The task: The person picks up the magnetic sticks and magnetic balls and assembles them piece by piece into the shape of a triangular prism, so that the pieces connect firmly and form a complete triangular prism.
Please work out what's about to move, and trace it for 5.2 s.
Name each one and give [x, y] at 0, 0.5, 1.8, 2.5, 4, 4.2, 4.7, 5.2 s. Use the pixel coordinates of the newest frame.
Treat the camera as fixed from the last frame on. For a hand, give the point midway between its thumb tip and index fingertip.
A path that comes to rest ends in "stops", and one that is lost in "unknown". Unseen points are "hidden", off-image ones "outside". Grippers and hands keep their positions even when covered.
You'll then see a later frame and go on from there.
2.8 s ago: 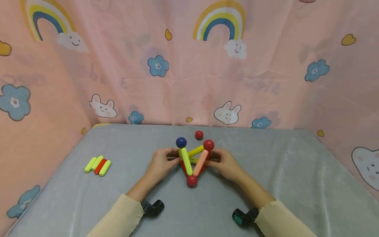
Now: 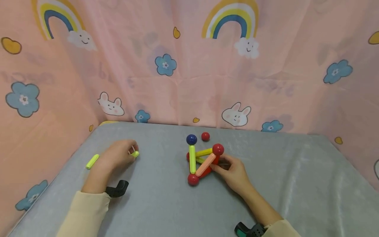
lime green magnetic stick: [134, 155] [189, 163] [187, 159] stops
red magnetic ball: [205, 136] [205, 136] [205, 136] [208, 136] [194, 139] [191, 147] [189, 150] [189, 150]
left hand: [142, 155] [196, 162] [196, 159] [196, 159] [194, 158] stops
right hand: [216, 161] [217, 161] [218, 166] [212, 135] [197, 140] [194, 148] [192, 153] [191, 152]

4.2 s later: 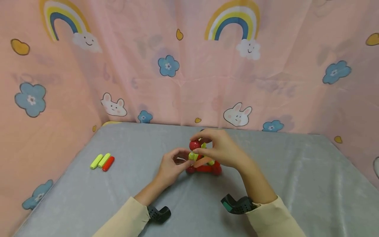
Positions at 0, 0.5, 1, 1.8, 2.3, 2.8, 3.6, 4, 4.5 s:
red magnetic stick: [108, 163] [108, 163] [108, 163] [110, 164] [112, 164] [136, 141] [211, 149] [210, 150] [210, 152]
left hand: [198, 157] [197, 156] [197, 156] [131, 148] [119, 160] [147, 144] [219, 151] [218, 152] [217, 154]
right hand: [198, 147] [196, 152] [195, 151] [216, 144] [221, 153] stops

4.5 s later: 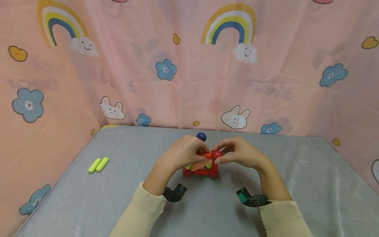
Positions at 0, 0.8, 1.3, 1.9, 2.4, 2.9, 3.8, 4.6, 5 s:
magnetic stick and ball frame: [202, 163] [203, 156] [202, 156] [199, 153] [197, 153] [197, 151] [193, 151] [194, 151] [197, 151]
lime green magnetic stick: [188, 167] [196, 167] [197, 165] [198, 163] [200, 163] [203, 161] hidden hidden [203, 161]
red magnetic ball: hidden [199, 158] [199, 155] [200, 154] [201, 153] [204, 152] hidden hidden [204, 151]
red magnetic stick: [207, 156] [209, 150] [209, 147] [206, 144] [206, 143] [207, 142] hidden hidden [206, 143]
lime green magnetic stick: [102, 165] [102, 165] [102, 165] [102, 165] hidden hidden [154, 154] [173, 156] [180, 159]
left hand: [214, 158] [210, 159] [208, 157] [166, 144] [117, 161] unknown
right hand: [218, 156] [220, 142] [220, 139] [216, 134] [213, 133] [211, 128] [187, 144] [191, 140] [212, 133]

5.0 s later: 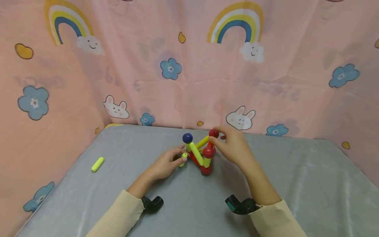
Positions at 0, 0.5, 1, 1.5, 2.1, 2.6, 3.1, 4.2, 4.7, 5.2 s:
magnetic stick and ball frame: [201, 151] [207, 155] [210, 155] [212, 155] [211, 155] [211, 154] [211, 154] [203, 154] stops
lime green magnetic stick: [207, 162] [221, 163] [221, 162] [222, 163] [221, 163] [224, 158] [224, 158] hidden hidden hidden
red magnetic ball: [208, 152] [222, 153] [224, 153] [224, 152] [224, 151] [226, 147] [226, 147] [216, 137] stops
red magnetic stick: [211, 144] [214, 143] [218, 142] [218, 142] [218, 142] [215, 140] [215, 140] [204, 138] stops
lime green magnetic stick: [184, 159] [184, 158] [200, 149] [211, 152] [210, 151] [214, 151] [213, 150] [214, 145] stops
left hand: [193, 157] [194, 158] [211, 151] [222, 155] [218, 154] [216, 157] [213, 153] [198, 137] [120, 151] [106, 160]
right hand: [216, 134] [217, 134] [226, 150] [227, 153] [227, 153] [227, 148] [226, 147] [220, 137] [217, 136] [217, 137]

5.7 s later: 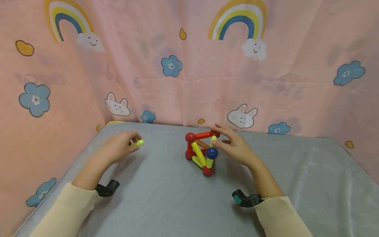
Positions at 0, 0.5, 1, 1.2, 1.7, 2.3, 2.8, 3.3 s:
red magnetic ball: [215, 134] [215, 134] [214, 133] [214, 133] [214, 133] [214, 133] [223, 140] hidden
red magnetic stick: [203, 136] [203, 136] [203, 136] [203, 136] [203, 136] [203, 135] [210, 136] hidden
lime green magnetic stick: [137, 144] [193, 141] [200, 144] [201, 146] [202, 147] [200, 145] [201, 141] hidden
left hand: [147, 145] [201, 144] [208, 148] [208, 148] [209, 148] [203, 143] [202, 135] unknown
right hand: [216, 135] [216, 134] [216, 133] [216, 133] [215, 133] [216, 137] [222, 141] unknown

